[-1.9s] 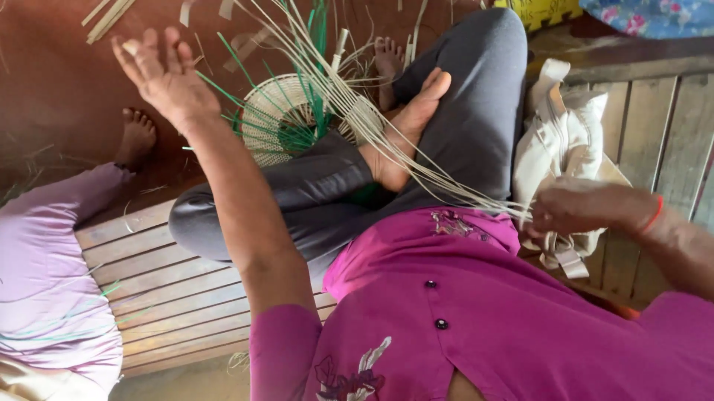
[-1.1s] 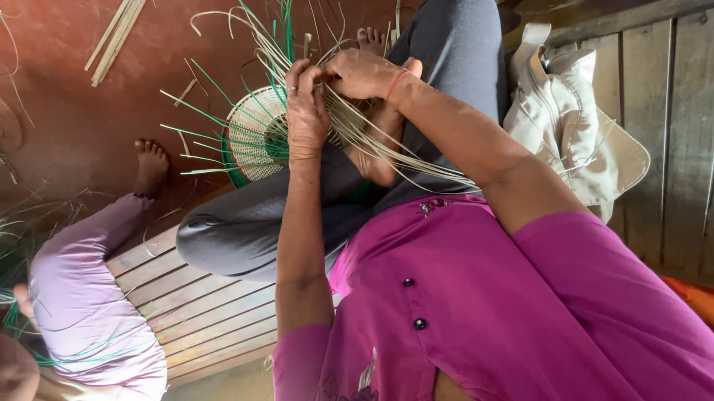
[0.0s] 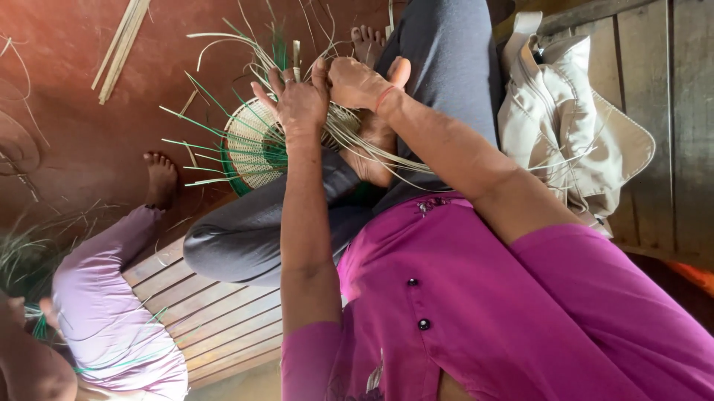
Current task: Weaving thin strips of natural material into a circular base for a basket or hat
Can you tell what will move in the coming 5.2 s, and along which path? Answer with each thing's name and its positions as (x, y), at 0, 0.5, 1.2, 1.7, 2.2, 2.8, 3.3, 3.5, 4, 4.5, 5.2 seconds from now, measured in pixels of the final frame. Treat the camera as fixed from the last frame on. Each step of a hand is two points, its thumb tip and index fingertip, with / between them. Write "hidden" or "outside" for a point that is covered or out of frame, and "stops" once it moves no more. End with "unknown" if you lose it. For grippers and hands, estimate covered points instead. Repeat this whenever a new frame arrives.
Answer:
left hand: (321, 61)/(296, 82) (317, 88)/(310, 92) (319, 92)/(315, 99) (317, 76)/(326, 75) (317, 65)/(291, 74) (328, 104)/(321, 104) (308, 80)/(317, 75) (318, 82)/(325, 79) (316, 70)/(301, 82) (329, 103)/(323, 104) (324, 80)/(321, 83)
right hand: (337, 89)/(341, 93) (335, 89)/(343, 94) (332, 91)/(338, 98) (330, 82)/(330, 88) (330, 93)/(332, 100) (336, 96)/(326, 93) (326, 91)/(333, 96) (333, 83)/(336, 90) (325, 89)/(338, 94) (333, 91)/(346, 98) (330, 83)/(340, 92)

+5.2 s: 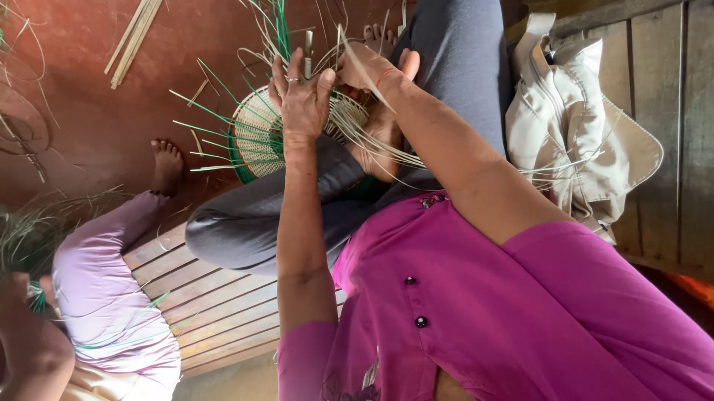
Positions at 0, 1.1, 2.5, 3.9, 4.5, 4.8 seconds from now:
bundle of long pale weaving strips: (359, 134) (363, 134) (356, 118) stops
left hand: (332, 74)/(329, 78) (334, 98)/(329, 95) (326, 111)/(321, 115) (325, 128)/(319, 136) (332, 121)/(327, 122) (331, 122)/(328, 123)
right hand: (337, 79)/(347, 88) (341, 87)/(340, 93) (335, 81)/(333, 79) (349, 87)/(337, 65) (342, 91)/(341, 92) (344, 92)/(341, 89)

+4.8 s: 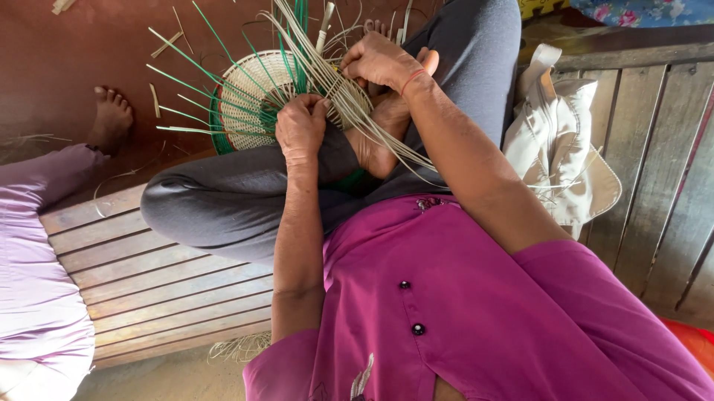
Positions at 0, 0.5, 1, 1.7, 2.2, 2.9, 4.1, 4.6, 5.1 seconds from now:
left hand: (325, 103)/(321, 103) (346, 38)/(349, 35) (354, 44)/(329, 35) (338, 64)/(325, 73) (332, 71)/(327, 75) (321, 79)/(312, 80) (319, 107)/(322, 104) (311, 98)/(307, 99) (312, 77)/(311, 71)
right hand: (347, 75)/(343, 71) (346, 60)/(352, 71) (349, 65)/(351, 71) (342, 66)/(339, 75) (345, 65)/(344, 76) (343, 80)/(346, 82) (336, 99)/(332, 73) (334, 95)/(328, 70) (332, 96)/(326, 78)

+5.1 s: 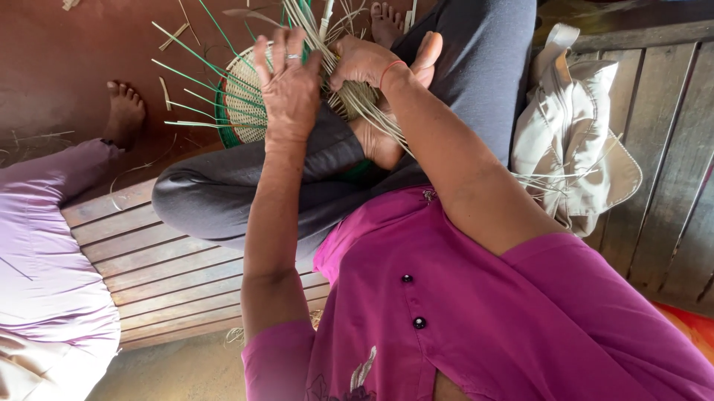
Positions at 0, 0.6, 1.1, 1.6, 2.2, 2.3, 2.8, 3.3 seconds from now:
single thin pale strip: hidden hidden (334, 107) (317, 137) (298, 153) (269, 153) (205, 129) hidden
left hand: (316, 67)/(314, 61) (328, 89)/(323, 91) (329, 142)/(329, 133) (305, 161)/(304, 160) (278, 181)/(277, 177) (251, 175)/(249, 172) (188, 139)/(185, 128) (198, 175)/(200, 178)
right hand: (337, 86)/(331, 67) (337, 86)/(340, 73) (357, 57)/(352, 61) (350, 61)/(347, 65) (352, 64)/(348, 64) (353, 63)/(349, 64) (356, 62)/(350, 60) (358, 68)/(354, 72)

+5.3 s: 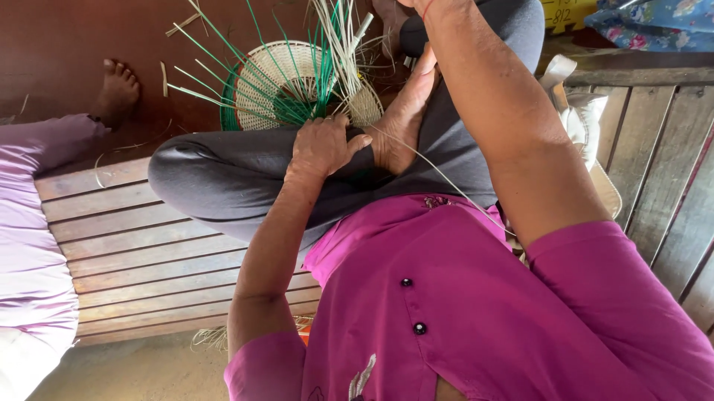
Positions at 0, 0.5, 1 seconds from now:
bundle of long pale weaving strips: hidden (349, 69) (334, 70)
left hand: (367, 139)/(339, 130) (335, 118)/(330, 125) (338, 105)/(332, 97)

